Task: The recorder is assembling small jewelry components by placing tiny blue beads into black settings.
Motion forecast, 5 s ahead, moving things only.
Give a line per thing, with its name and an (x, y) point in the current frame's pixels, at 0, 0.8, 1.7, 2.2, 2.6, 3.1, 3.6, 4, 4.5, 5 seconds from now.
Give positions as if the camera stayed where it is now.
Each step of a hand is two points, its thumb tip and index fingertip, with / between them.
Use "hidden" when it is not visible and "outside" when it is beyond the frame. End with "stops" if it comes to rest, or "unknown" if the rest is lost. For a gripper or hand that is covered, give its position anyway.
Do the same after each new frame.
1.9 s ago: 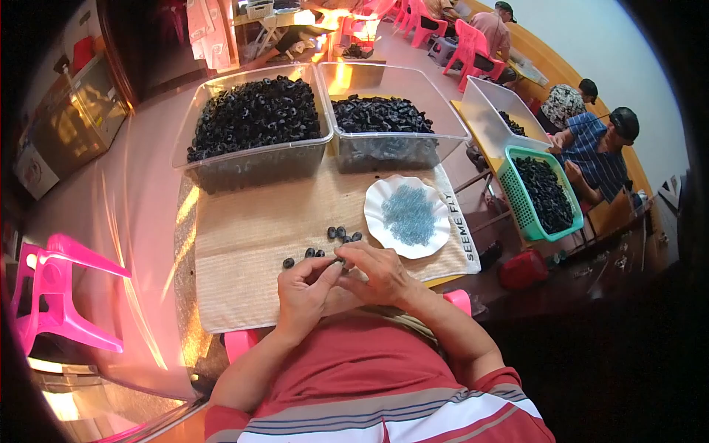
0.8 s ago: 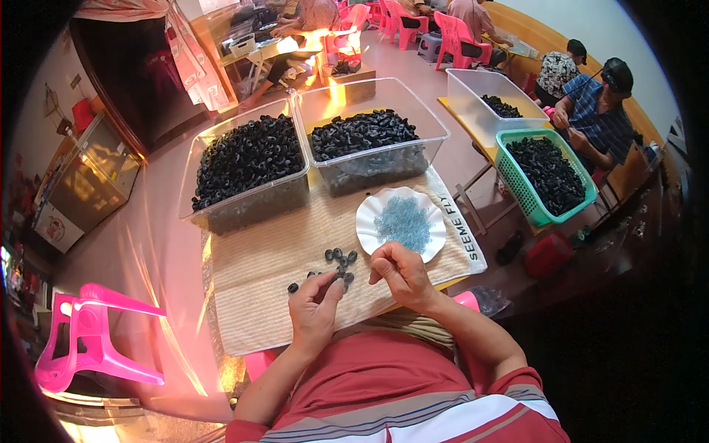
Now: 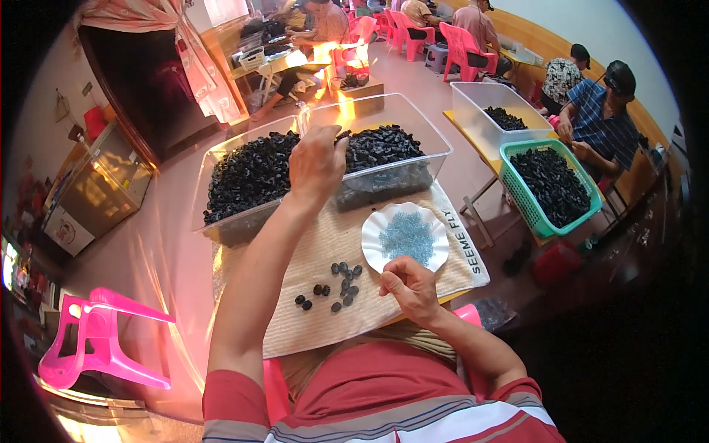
left hand: (344, 140)/(337, 129) (319, 268)/(319, 258) (358, 274)/(360, 266) (356, 282)/(356, 271) (356, 284)/(355, 273) stops
right hand: (383, 276)/(384, 276) (386, 271)/(390, 271) (401, 257)/(405, 252) (407, 248)/(406, 240) (431, 229)/(430, 223) (434, 250)/(432, 240) (433, 249)/(430, 245) (433, 252)/(428, 245) (430, 250)/(425, 244) (425, 254)/(422, 249)

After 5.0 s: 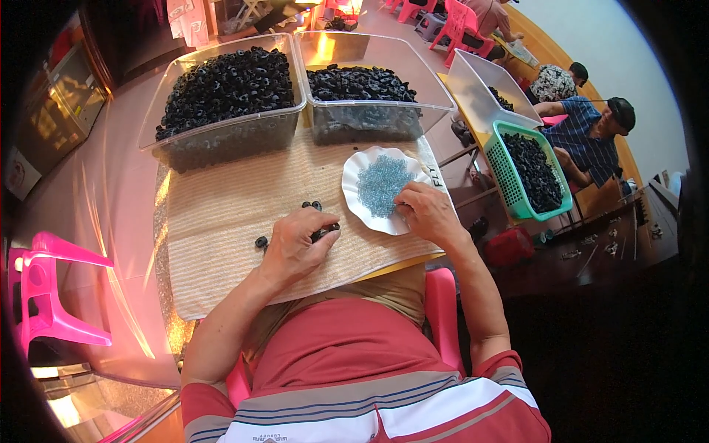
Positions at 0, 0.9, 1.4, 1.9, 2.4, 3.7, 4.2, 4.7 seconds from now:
black oval jewelry setting: (333, 227) (332, 224) (336, 225) (338, 223) (374, 201) hidden hidden hidden
left hand: (334, 234)/(333, 221) (333, 230)/(335, 219) (337, 232)/(338, 222) (341, 230)/(340, 220) (374, 207)/(374, 200) (385, 201)/(380, 198) stops
right hand: (404, 208)/(401, 203) (405, 198)/(403, 189) (401, 196)/(403, 190) (402, 195)/(403, 188) (392, 203)/(388, 197) (396, 207)/(397, 201) stops

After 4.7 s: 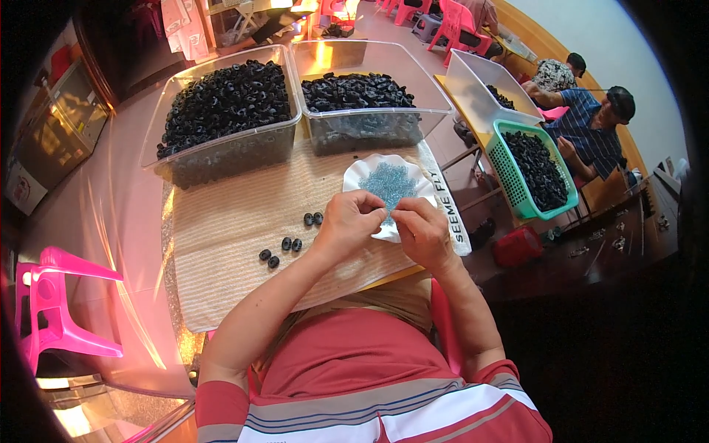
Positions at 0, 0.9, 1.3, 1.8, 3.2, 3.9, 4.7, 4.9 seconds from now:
black oval jewelry setting: hidden hidden (376, 230) (373, 255) (257, 263) (267, 266) (276, 270) (279, 272)
left hand: (384, 211)/(383, 209) (381, 211)/(384, 199) (379, 236)/(380, 222) (375, 263)/(380, 249) (262, 269)/(257, 259) (272, 273)/(267, 262) (279, 276)/(275, 266) (282, 277)/(278, 268)
right hand: (400, 215)/(398, 212) (403, 212)/(399, 204) (388, 233)/(385, 228) (385, 255)/(384, 253) (329, 255)/(324, 246) (333, 250)/(324, 241) (332, 250)/(328, 243) (324, 247)/(325, 240)

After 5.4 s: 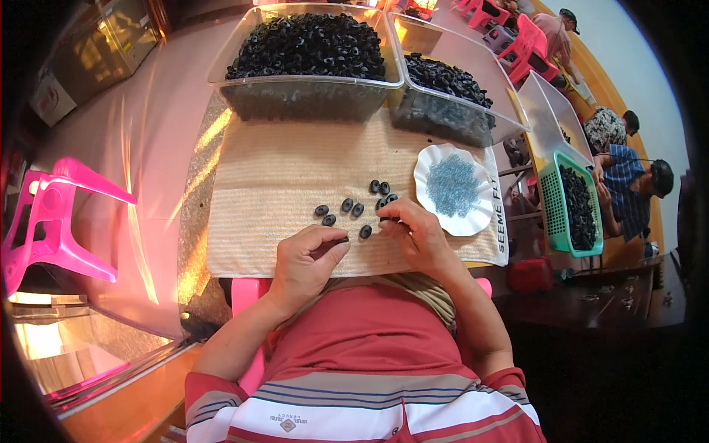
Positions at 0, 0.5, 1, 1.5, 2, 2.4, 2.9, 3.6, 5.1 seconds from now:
black oval jewelry setting: (342, 239) (365, 238) (365, 237) (366, 238) (364, 240) (363, 241) (362, 238) (363, 246) (360, 249)
left hand: (344, 246)/(343, 235) (360, 248)/(363, 234) (362, 244)/(362, 231) (363, 245)/(362, 232) (362, 247)/(362, 233) (360, 247)/(362, 233) (360, 244)/(360, 231) (360, 252)/(363, 240) (365, 256)/(366, 244)
right hand: (386, 222)/(383, 211) (374, 240)/(370, 230) (376, 239)/(373, 230) (374, 241)/(368, 238) (371, 242)/(367, 240) (370, 239)/(363, 240) (372, 233)/(364, 235) (373, 239)/(369, 240) (368, 249)/(368, 240)

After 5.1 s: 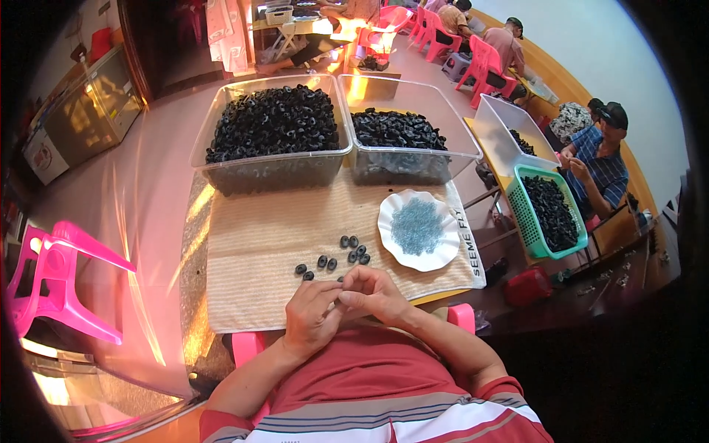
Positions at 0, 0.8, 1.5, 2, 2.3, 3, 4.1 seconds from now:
black oval jewelry setting: (331, 264) (331, 264) (331, 264) (331, 264) (332, 264) (328, 261) (335, 294)
left hand: (344, 302)/(342, 292) (333, 302)/(327, 291) (337, 294)/(333, 286) (346, 308)/(342, 300) (346, 313)/(342, 303) (335, 308)/(329, 291) (333, 305)/(330, 295)
right hand: (344, 296)/(344, 288) (430, 172)/(437, 161) (387, 219)/(382, 206) (363, 273)/(357, 257) (349, 280)/(342, 264) (348, 278)/(338, 264) (346, 304)/(344, 296)

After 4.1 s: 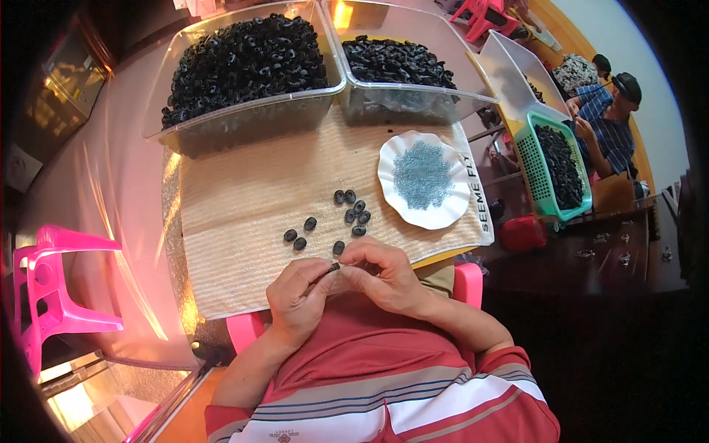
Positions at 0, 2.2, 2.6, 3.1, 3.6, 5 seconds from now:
black oval jewelry setting: (333, 267) (339, 272) (341, 272) (342, 271) (347, 274) hidden
right hand: (346, 273)/(343, 264) (420, 197)/(423, 183) (420, 196)/(422, 191) (419, 192)/(425, 188) (426, 188)/(430, 184) (384, 251)/(386, 239)

